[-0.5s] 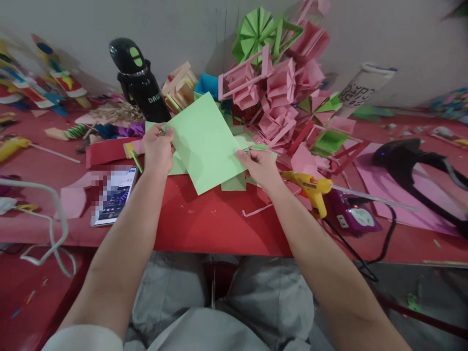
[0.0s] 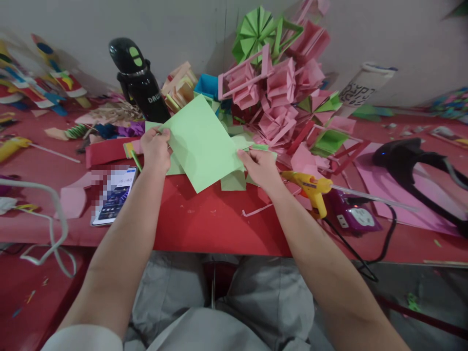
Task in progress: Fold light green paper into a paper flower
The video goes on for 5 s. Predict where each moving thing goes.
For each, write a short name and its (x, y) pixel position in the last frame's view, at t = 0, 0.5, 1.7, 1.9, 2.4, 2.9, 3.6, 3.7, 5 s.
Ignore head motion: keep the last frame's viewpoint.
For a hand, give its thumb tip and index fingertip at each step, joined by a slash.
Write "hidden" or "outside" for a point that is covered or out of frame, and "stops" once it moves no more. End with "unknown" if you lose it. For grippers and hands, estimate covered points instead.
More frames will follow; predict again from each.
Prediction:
light green folded paper sheet: (201, 143) (210, 153) (215, 191) (210, 187) (207, 183) (204, 189) (208, 184) (209, 182) (215, 176)
left hand: (170, 131)/(166, 130) (180, 135)/(178, 134) (217, 161)/(222, 166) (209, 159)/(214, 165) (205, 156)/(209, 160) (224, 166)/(228, 168) (211, 160)/(213, 161) (209, 159)/(210, 160) (194, 156)/(192, 156)
right hand: (238, 151)/(253, 167) (233, 157)/(237, 165) (233, 168)/(235, 176) (236, 169)/(237, 176) (236, 160)/(234, 164) (233, 170)/(229, 172) (235, 168)/(233, 171) (237, 167)/(234, 171) (245, 160)/(244, 163)

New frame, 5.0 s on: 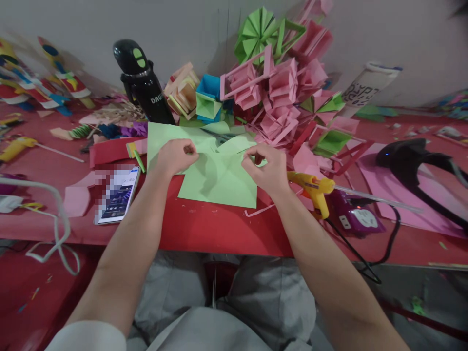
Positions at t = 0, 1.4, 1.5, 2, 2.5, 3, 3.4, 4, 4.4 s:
light green folded paper sheet: (217, 176) (228, 209) (226, 209) (204, 176) (200, 163) (205, 164) (212, 172) (218, 172) (225, 171)
left hand: (196, 156)/(195, 156) (234, 160)/(236, 159) (234, 160)/(235, 160) (189, 134)/(190, 134) (171, 128)/(170, 128) (175, 129)/(175, 129) (207, 149)/(210, 149) (194, 150)/(196, 152) (192, 155)/(190, 154)
right hand: (247, 160)/(246, 163) (237, 162)/(235, 165) (237, 163)/(236, 166) (234, 173)/(235, 177) (233, 157)/(235, 149) (231, 158)/(231, 162) (235, 156)/(228, 153) (242, 153)/(234, 150) (249, 148)/(243, 146)

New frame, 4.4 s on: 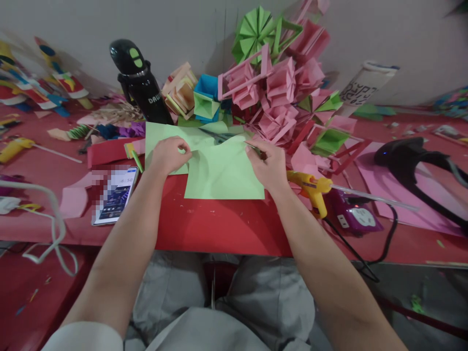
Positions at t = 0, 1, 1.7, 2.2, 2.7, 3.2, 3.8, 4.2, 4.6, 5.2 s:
light green folded paper sheet: (223, 171) (207, 139) (221, 168) (213, 178) (213, 180) (212, 181) (209, 172) (208, 169) stops
left hand: (189, 155)/(188, 154) (197, 123)/(201, 136) (220, 150)/(218, 155) (173, 159)/(169, 152) (210, 160)/(217, 153) (210, 160)/(216, 153) (203, 155)/(208, 147) stops
right hand: (247, 148)/(241, 145) (232, 157)/(223, 144) (233, 157)/(229, 148) (245, 159)/(246, 162) (248, 151)/(253, 160) (247, 163)/(252, 168) (241, 159)/(254, 167) (245, 158)/(255, 168) (245, 162)/(253, 170) (246, 165)/(254, 171)

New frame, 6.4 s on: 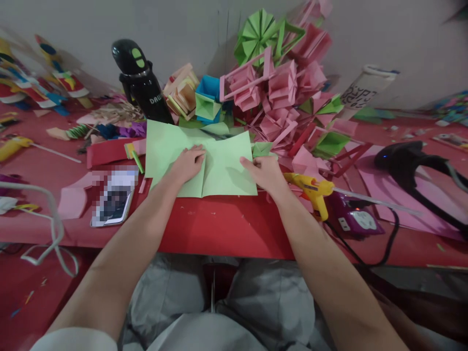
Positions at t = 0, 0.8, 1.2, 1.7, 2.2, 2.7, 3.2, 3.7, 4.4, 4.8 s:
light green folded paper sheet: (208, 168) (208, 162) (207, 160) (208, 159) (208, 156) (207, 153) (207, 152) (208, 153) (222, 152) (223, 162)
left hand: (203, 156)/(208, 153) (200, 155)/(203, 148) (200, 151)/(203, 148) (200, 155)/(203, 148) (199, 154)/(201, 147) (198, 155)/(198, 147) (197, 154)/(197, 146) (197, 154)/(197, 146) (195, 133)/(202, 140) (212, 160)/(215, 149)
right hand: (242, 160)/(259, 172) (246, 166)/(255, 174) (242, 163)/(254, 174) (244, 164)/(255, 174) (238, 161)/(251, 177) (239, 166)/(245, 176) (235, 164)/(246, 178) (236, 167)/(247, 176) (231, 166)/(236, 169) (240, 163)/(241, 157)

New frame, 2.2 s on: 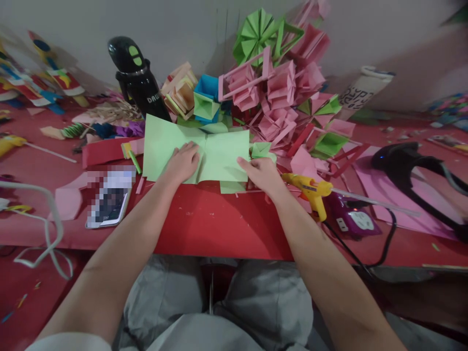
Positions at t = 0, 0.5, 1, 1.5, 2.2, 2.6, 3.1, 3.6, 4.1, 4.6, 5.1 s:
light green folded paper sheet: (206, 156) (205, 153) (205, 152) (207, 153) (221, 153) (222, 162) (229, 171) (236, 167) (232, 168) (232, 172) (226, 155)
left hand: (198, 154)/(200, 147) (196, 155)/(196, 146) (195, 154)/(195, 146) (195, 154)/(195, 146) (193, 132)/(201, 139) (211, 160)/(213, 149) (215, 156)/(217, 149) (220, 150)/(216, 146) (219, 154)/(212, 142) (215, 153)/(210, 143) (179, 112)/(213, 132)
right hand: (237, 161)/(249, 178) (238, 166)/(244, 177) (234, 164)/(245, 178) (235, 167)/(245, 176) (230, 166)/(234, 169) (238, 163)/(240, 157) (241, 162)/(227, 149) unknown

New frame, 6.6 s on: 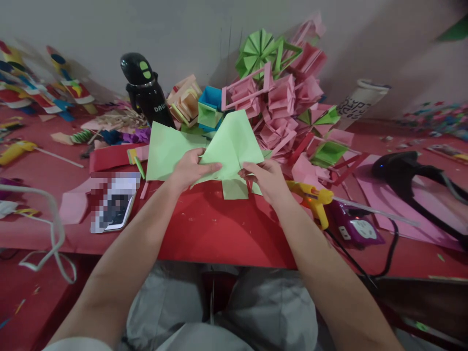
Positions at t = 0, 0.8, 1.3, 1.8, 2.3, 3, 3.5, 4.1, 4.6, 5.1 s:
left hand: (223, 168)/(217, 157) (223, 166)/(217, 158) (222, 171)/(219, 161) (214, 167)/(210, 163) (211, 162)/(205, 165) (215, 161)/(207, 166) (222, 162)/(220, 160) (222, 175)/(220, 163) (223, 177)/(220, 162) (233, 161)/(231, 154)
right hand: (241, 164)/(242, 168) (238, 164)/(238, 171) (237, 165)/(239, 170) (242, 161)/(244, 167) (243, 161)/(245, 162) (245, 155)/(246, 165) (238, 166)/(239, 165) (238, 162)/(239, 169) (240, 159)/(240, 169) (243, 158)/(240, 157)

